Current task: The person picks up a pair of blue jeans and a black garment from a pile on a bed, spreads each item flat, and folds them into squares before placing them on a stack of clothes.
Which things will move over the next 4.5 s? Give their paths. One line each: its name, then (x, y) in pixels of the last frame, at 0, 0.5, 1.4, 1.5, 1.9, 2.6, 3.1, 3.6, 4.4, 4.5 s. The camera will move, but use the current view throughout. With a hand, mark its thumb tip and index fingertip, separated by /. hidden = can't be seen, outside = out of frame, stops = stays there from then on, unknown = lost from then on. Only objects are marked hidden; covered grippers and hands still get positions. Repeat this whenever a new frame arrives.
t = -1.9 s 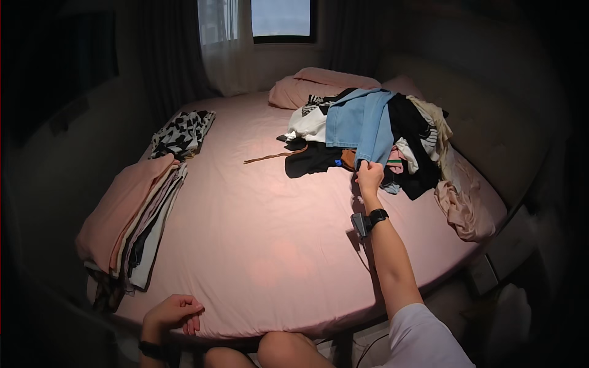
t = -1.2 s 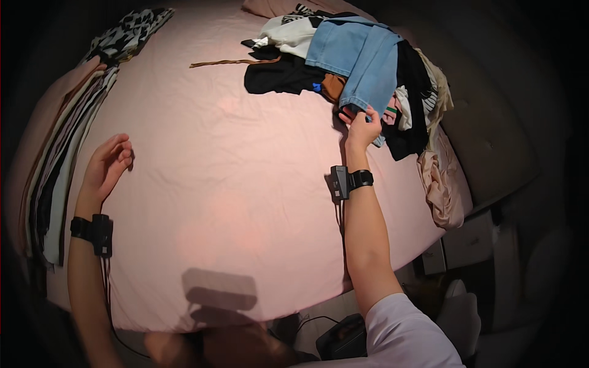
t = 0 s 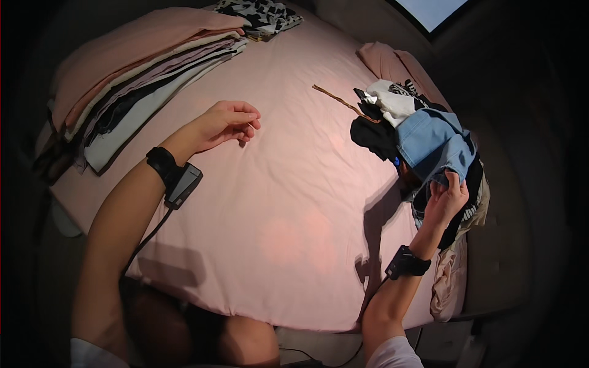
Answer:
light blue jeans: (436, 146) (437, 150) (452, 157) (385, 156) (430, 175) (350, 154) (342, 137) (361, 144) (368, 172) (370, 175)
left hand: (254, 114)/(256, 118) (250, 115)/(250, 120) (255, 122)/(255, 127) (244, 119)/(243, 122) (261, 125)/(259, 129) (278, 145)/(272, 141) (186, 61)/(191, 50) (222, 125)/(230, 107) (179, 253)/(175, 215) (178, 251)/(174, 214)
right hand: (449, 169)/(448, 178) (446, 178)/(448, 184) (449, 189)/(445, 186) (340, 231)/(333, 225) (474, 208)/(470, 200) (385, 187)/(408, 181) (405, 167)/(400, 161) (388, 173)/(365, 189) (337, 235)/(345, 229) (339, 238)/(345, 232)

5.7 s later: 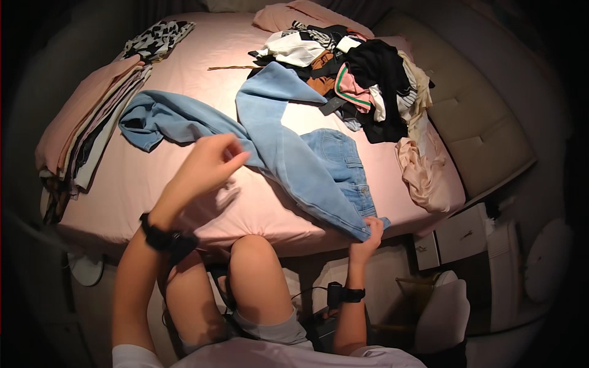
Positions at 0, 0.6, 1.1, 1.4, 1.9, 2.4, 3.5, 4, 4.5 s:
light blue jeans: (281, 149) (284, 150) (256, 184) (260, 183) (263, 191) (262, 227) (270, 209) (252, 198) (260, 188)
left hand: (245, 157)/(235, 153) (236, 118)/(229, 125) (142, 227)/(138, 240) (141, 211)/(134, 207) (119, 229)/(114, 238) (145, 320)/(154, 320) (158, 329)/(154, 318) (158, 321)/(159, 314) (106, 209)/(103, 213)
right hand: (355, 225)/(363, 223) (358, 220)/(363, 224) (360, 219)/(361, 218) (352, 221)/(359, 224) (370, 235)/(375, 235) (385, 260)/(387, 259) (359, 146)/(365, 148) (309, 116)/(313, 116) (285, 127)/(292, 123)

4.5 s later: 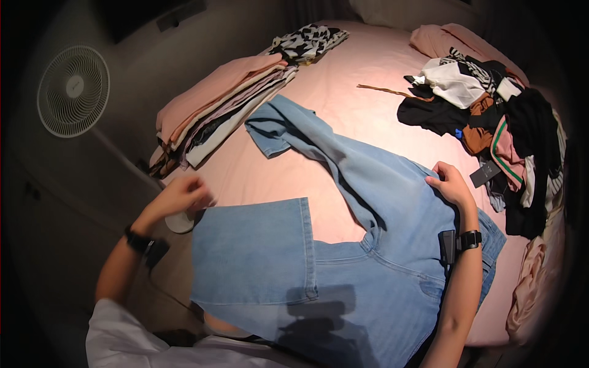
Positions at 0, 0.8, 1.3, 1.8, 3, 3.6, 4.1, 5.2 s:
light blue jeans: (373, 239) (364, 240) (357, 248) (366, 238) (363, 253) (364, 249) (360, 205) (359, 245)
left hand: (204, 196)/(201, 197) (183, 116)/(183, 111) (98, 165)/(96, 154) (86, 45)/(88, 44) (301, 281)/(314, 261) (220, 108)/(223, 103) (190, 35)/(186, 34) (212, 235)/(213, 223)
right hand: (423, 181)/(433, 179) (421, 176)/(429, 175) (422, 173)/(431, 174) (433, 166)/(440, 172) (433, 169)/(441, 176) (436, 171)/(443, 178) (435, 175)/(447, 183) (433, 198)/(446, 184)

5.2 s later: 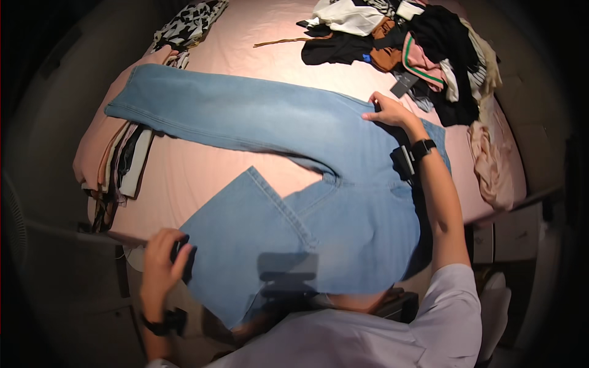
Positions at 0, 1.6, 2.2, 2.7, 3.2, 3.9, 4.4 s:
light blue jeans: (322, 184) (343, 192) (310, 183) (291, 196) (265, 136) (269, 140) (244, 149)
left hand: (186, 246)/(181, 234) (216, 266)/(213, 256) (187, 269)/(187, 263) (127, 260)/(142, 253) (101, 66)/(111, 71) (135, 91)/(127, 83) (28, 166)/(30, 153)
right hand: (367, 118)/(375, 102) (467, 183)/(466, 175) (427, 125)/(428, 130) (441, 127)/(438, 131) (443, 128)/(439, 135) (449, 136)/(445, 140) (438, 114)/(440, 125)

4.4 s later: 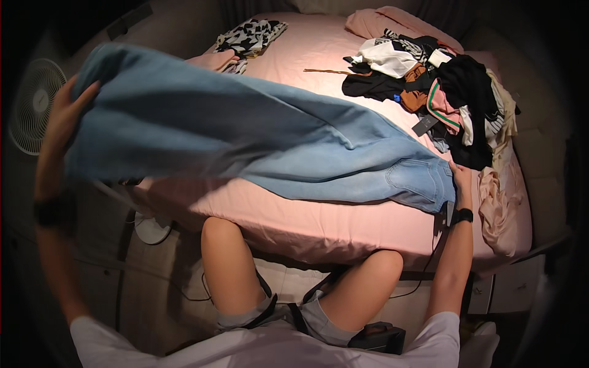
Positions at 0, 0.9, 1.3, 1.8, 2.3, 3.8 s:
light blue jeans: (281, 143) (309, 249) (297, 257) (297, 260) (295, 261) (325, 241)
left hand: (100, 88)/(101, 82) (178, 261)/(185, 257) (167, 262)/(164, 249) (184, 283)/(172, 273) (173, 282)/(169, 280) (137, 277)/(141, 274)
right hand: (453, 159)/(455, 170) (456, 145)/(460, 154) (461, 146)/(464, 153) (462, 147)/(466, 152) (462, 147)/(465, 152) (461, 153)/(460, 155)

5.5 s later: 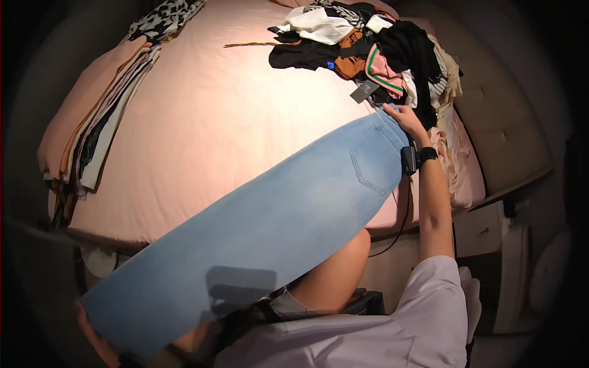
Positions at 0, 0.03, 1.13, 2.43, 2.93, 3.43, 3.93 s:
light blue jeans: (267, 225) (270, 225) (266, 226) (246, 264) (210, 235) (306, 184) (292, 179)
left hand: (91, 297)/(100, 288) (92, 296)/(100, 287) (128, 306)/(131, 299) (104, 332)/(105, 329) unknown
right hand: (383, 110)/(391, 123) (381, 110)/(390, 123) (392, 139)/(406, 153) (383, 115)/(385, 116) (366, 111)/(375, 114) (378, 96)/(371, 102) (352, 145)/(350, 148)

